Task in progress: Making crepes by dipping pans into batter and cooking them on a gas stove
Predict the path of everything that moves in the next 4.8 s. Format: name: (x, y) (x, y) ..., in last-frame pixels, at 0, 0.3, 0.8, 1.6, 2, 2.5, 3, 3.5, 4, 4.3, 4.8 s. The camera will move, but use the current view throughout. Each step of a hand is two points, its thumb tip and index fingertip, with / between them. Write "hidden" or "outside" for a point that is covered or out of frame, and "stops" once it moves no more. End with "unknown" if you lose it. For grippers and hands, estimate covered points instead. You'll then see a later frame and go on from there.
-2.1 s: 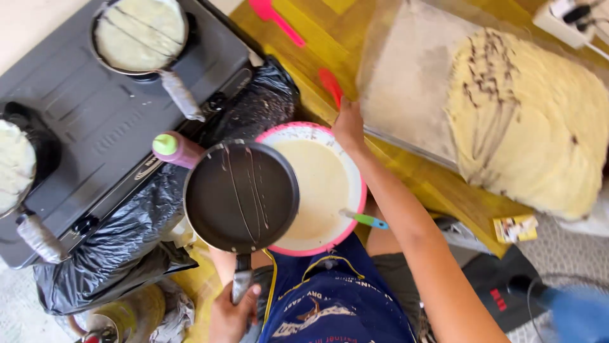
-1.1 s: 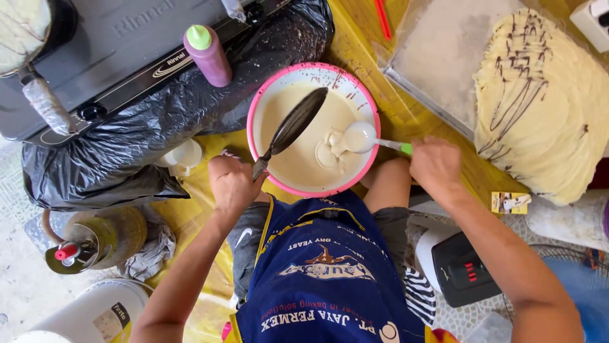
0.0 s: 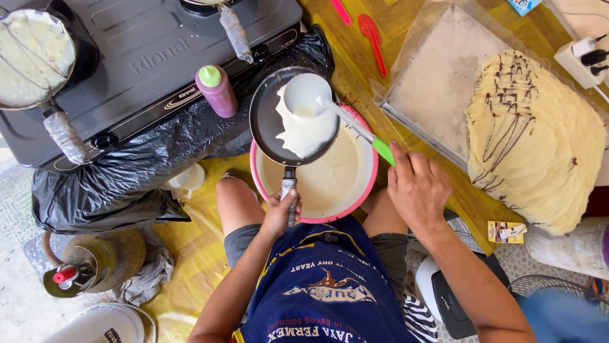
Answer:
small black frying pan with wrapped handle: (294, 117) (323, 111) (342, 145) (319, 139) (313, 146) (290, 131) (263, 6) outside hidden hidden hidden
small black frying pan with wrapped handle: (211, 3) (211, 3) (211, 3) (211, 3) (211, 3) (211, 3) outside (410, 97) (497, 155) (500, 148) (431, 88)
ladle with green handle: (346, 118) (349, 142) (372, 137) (363, 179) (347, 190) (350, 198) stops
left hand: (294, 188)/(297, 197) (307, 173)/(310, 187) (305, 195)/(295, 205) (278, 194)/(259, 193) (275, 189)/(259, 187) (278, 194)/(266, 197) (267, 88)/(272, 102) (228, 17)/(237, 34) (258, 115)/(292, 139) (269, 148)/(289, 164) (394, 216)/(384, 195)
right hand: (399, 164)/(393, 144) (401, 181)/(394, 164) (397, 184)/(404, 165) (389, 205)/(386, 192) (366, 205)/(361, 200) (333, 112)/(331, 95) outside (427, 190)/(406, 175) (455, 233)/(487, 218) (464, 223)/(494, 208) (395, 198)/(386, 201)

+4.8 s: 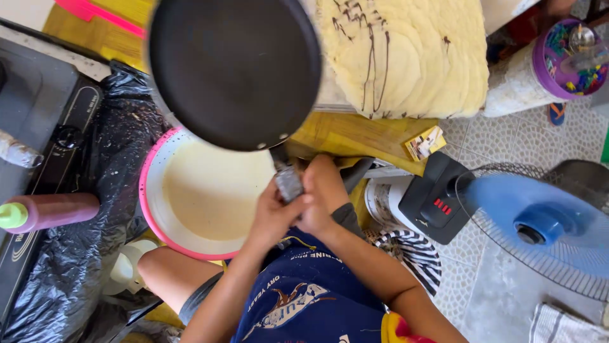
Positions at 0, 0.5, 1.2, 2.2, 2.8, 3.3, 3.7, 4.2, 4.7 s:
small black frying pan with wrapped handle: (234, 67) (108, 162) outside (18, 320) (212, 188) (172, 197) (139, 206) (32, 261) (36, 270)
ladle with green handle: (281, 189) (281, 189) (281, 189) (281, 189) (281, 189) (281, 189) (281, 189) (281, 189) (276, 174)
purple squeeze bottle with green cap: (52, 211) (52, 211) hidden (82, 211) (267, 207) (222, 189) (168, 187) (56, 194) (44, 206)
small yellow box: (424, 143) (442, 121) hidden hidden hidden hidden hidden hidden hidden
left hand: (309, 199)/(294, 179) (196, 250)/(197, 250) (112, 330)/(119, 334) (152, 332)/(162, 333) (255, 244)/(256, 254) (225, 256)/(231, 263) (209, 263)/(212, 271) (151, 306)/(157, 310) (144, 331)/(136, 334)
right hand: (299, 183)/(297, 187) (422, 121)/(451, 108) (289, 241)/(299, 233) (105, 212)/(94, 164) (271, 206)/(267, 172) (226, 189)/(236, 139) (189, 196)/(190, 156) (99, 194)/(76, 145) (153, 200)/(139, 162)

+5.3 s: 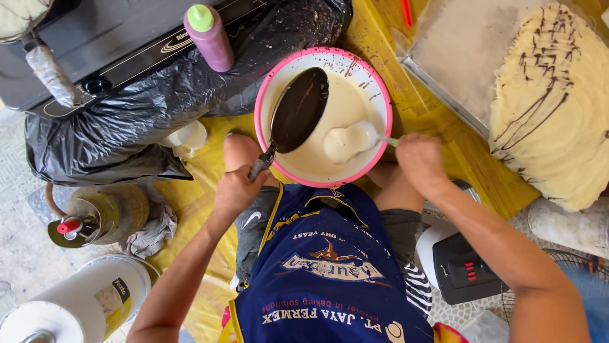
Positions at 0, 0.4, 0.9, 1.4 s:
small black frying pan with wrapped handle: (299, 110) (312, 101) (298, 80) (334, 73)
ladle with green handle: (379, 138) (380, 131) (376, 86) (387, 117)
left hand: (269, 175)/(250, 182) (279, 151)/(262, 158) (271, 137)/(271, 156) (317, 160)/(320, 171)
right hand: (402, 152)/(402, 150) (426, 163)/(427, 144) (420, 138)/(418, 116) (439, 173)/(436, 148)

